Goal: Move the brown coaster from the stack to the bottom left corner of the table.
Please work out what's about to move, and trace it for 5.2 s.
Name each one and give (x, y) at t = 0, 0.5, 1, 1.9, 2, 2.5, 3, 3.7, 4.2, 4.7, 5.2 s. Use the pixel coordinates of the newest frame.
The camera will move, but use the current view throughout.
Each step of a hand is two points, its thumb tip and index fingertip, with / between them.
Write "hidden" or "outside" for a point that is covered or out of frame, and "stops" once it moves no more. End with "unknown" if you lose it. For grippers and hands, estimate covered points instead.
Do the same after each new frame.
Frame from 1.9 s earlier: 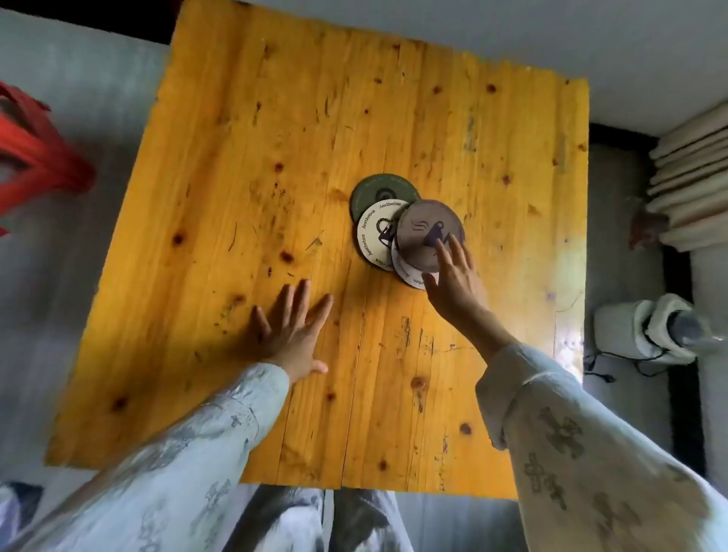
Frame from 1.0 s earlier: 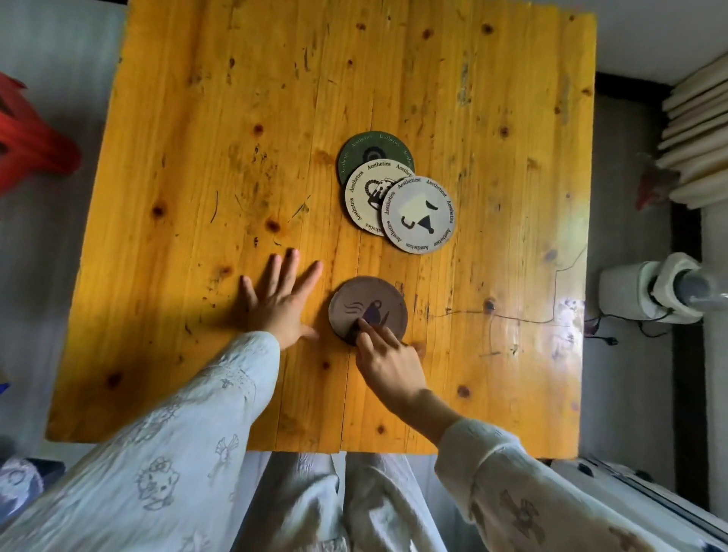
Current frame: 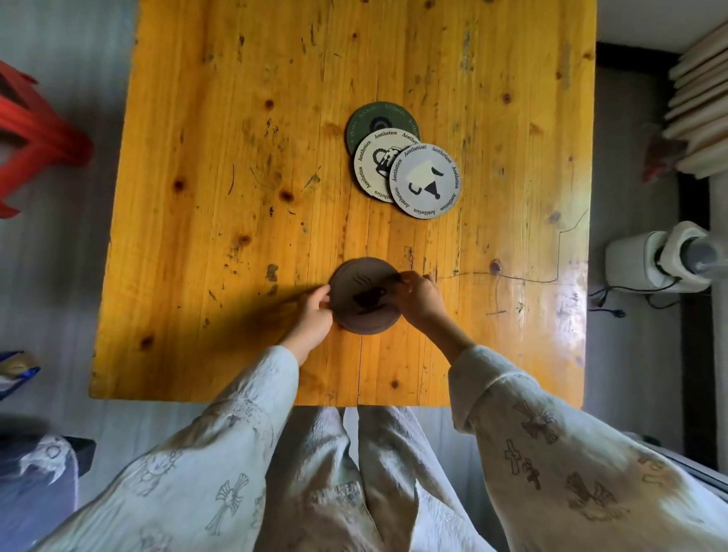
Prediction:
brown coaster with coffee cup print: (365, 296) (363, 332) (358, 353) (353, 367) stops
left hand: (326, 312)/(329, 283) (320, 343)/(328, 311) (314, 365)/(323, 332) (318, 368)/(319, 340) (324, 357)/(322, 330) (501, 343)/(507, 310) outside outside outside (714, 189)/(680, 179) (566, 216)/(519, 218)
right hand: (402, 284)/(398, 275) (409, 334)/(398, 334) (403, 356)/(393, 348) (396, 367)/(391, 360) (404, 366)/(391, 369) (615, 409)/(592, 392) outside outside outside outside (602, 113)/(575, 117)

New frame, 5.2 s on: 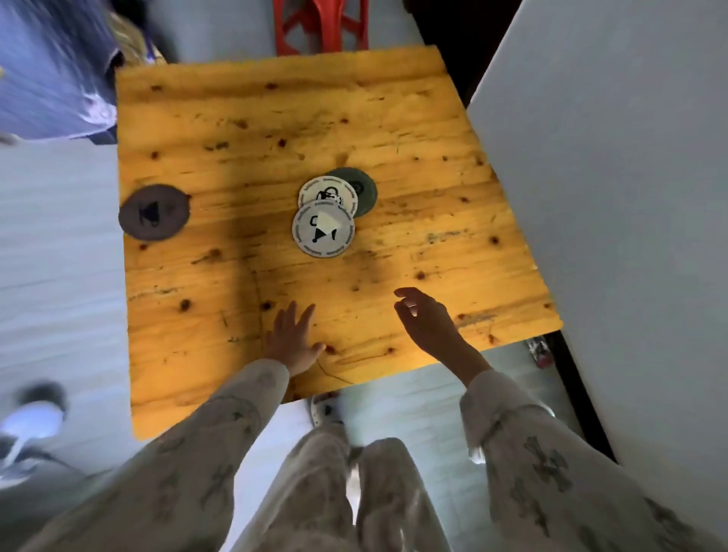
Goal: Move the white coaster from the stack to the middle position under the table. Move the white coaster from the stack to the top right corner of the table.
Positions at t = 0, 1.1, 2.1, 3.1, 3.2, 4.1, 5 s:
white coaster with teapot print: (323, 229) (329, 247) (351, 301) (347, 343) (347, 345) (351, 358) (351, 358)
left hand: (323, 341)/(310, 302) (310, 350)/(280, 289) (302, 314)/(294, 295) (314, 347)/(318, 330) (313, 355)/(316, 332) (320, 341)/(316, 320) (319, 293)/(293, 240)
right hand: (397, 305)/(394, 294) (324, 221)/(316, 209) (385, 277)/(379, 277) (380, 321)/(365, 319) (383, 323)/(367, 325) (384, 313)/(375, 312) (323, 230)/(323, 200)

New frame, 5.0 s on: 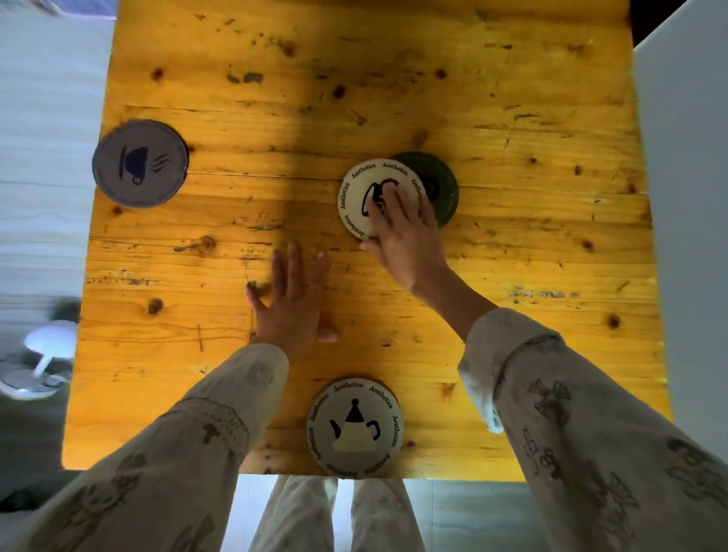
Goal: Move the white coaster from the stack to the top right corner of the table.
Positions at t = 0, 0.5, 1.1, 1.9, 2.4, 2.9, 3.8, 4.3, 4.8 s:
cream-white coaster with mug print: (381, 199) (461, 246) (508, 245) (582, 203) (605, 197) (606, 196) stops
left hand: (335, 333)/(319, 250) (337, 328)/(327, 252) (489, 282)/(494, 239) (566, 234)/(564, 195) (597, 228)/(587, 189) (595, 227)/(593, 186) (299, 350)/(294, 298) outside outside
right hand: (364, 244)/(376, 197) (490, 301)/(481, 268) (536, 318)/(546, 284) (536, 317)/(551, 280) (535, 317)/(551, 280) (536, 317)/(551, 280) (459, 349)/(461, 287) (0, 356)/(41, 291) outside

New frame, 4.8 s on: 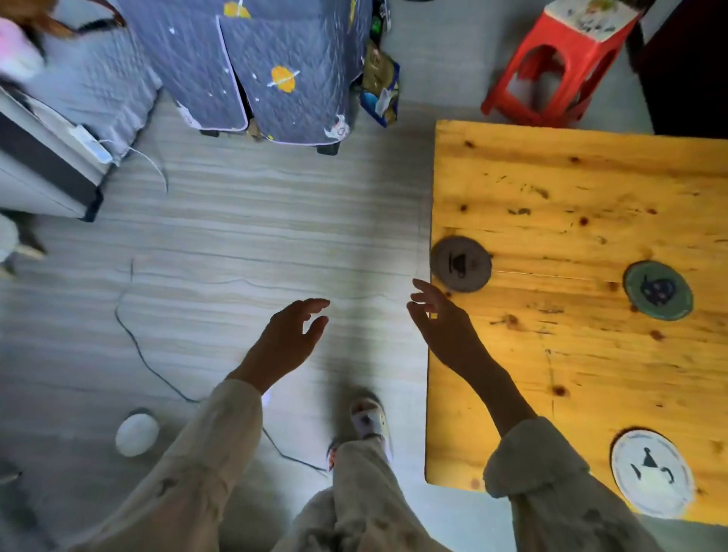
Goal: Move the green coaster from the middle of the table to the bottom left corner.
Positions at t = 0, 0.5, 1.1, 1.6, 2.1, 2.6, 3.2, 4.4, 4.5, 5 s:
green coaster with dotted teapot print: (657, 290) (657, 290) (657, 290) (657, 290) (657, 290) (657, 290) (657, 290) (642, 245) (636, 230) (633, 190)
left hand: (323, 318)/(328, 301) (344, 134)/(351, 127) outside/(419, 2) outside outside (671, 37)/(675, 53) (622, 164)/(666, 182) (610, 172)/(672, 195) (610, 172)/(671, 195) (619, 168)/(660, 182)
right hand: (408, 303)/(410, 278) (408, 141)/(413, 133) (470, 9)/(477, 10) outside outside/(632, 9) (675, 57)/(676, 77) (633, 201)/(636, 224) (627, 223)/(625, 236) (623, 209)/(619, 222) (619, 167)/(613, 176)

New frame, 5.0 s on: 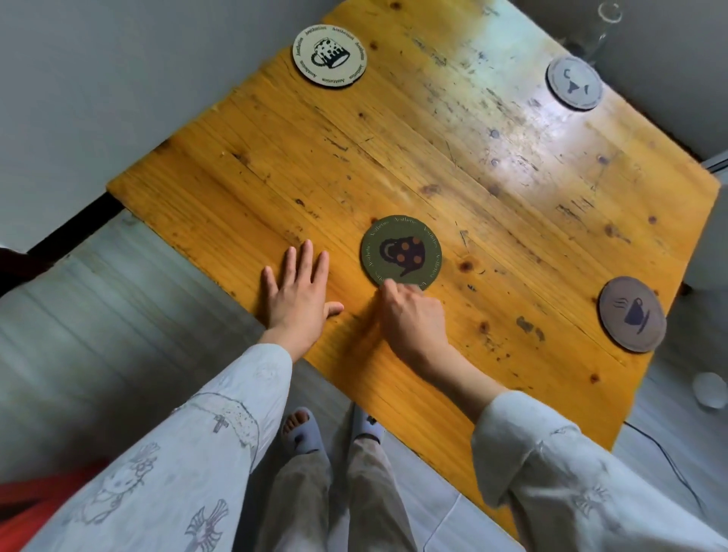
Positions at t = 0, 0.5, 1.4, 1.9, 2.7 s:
green coaster with dotted teapot print: (400, 254) (387, 267) (359, 326) (352, 330) (337, 322)
left hand: (343, 301)/(324, 245) (336, 331)/(317, 277) (329, 348)/(316, 280) (336, 368)/(306, 307) (306, 348)/(296, 298)
right hand: (387, 294)/(388, 292) (380, 259)/(402, 229) (392, 324)/(400, 313) (382, 317)/(386, 294) (371, 322)/(378, 305)

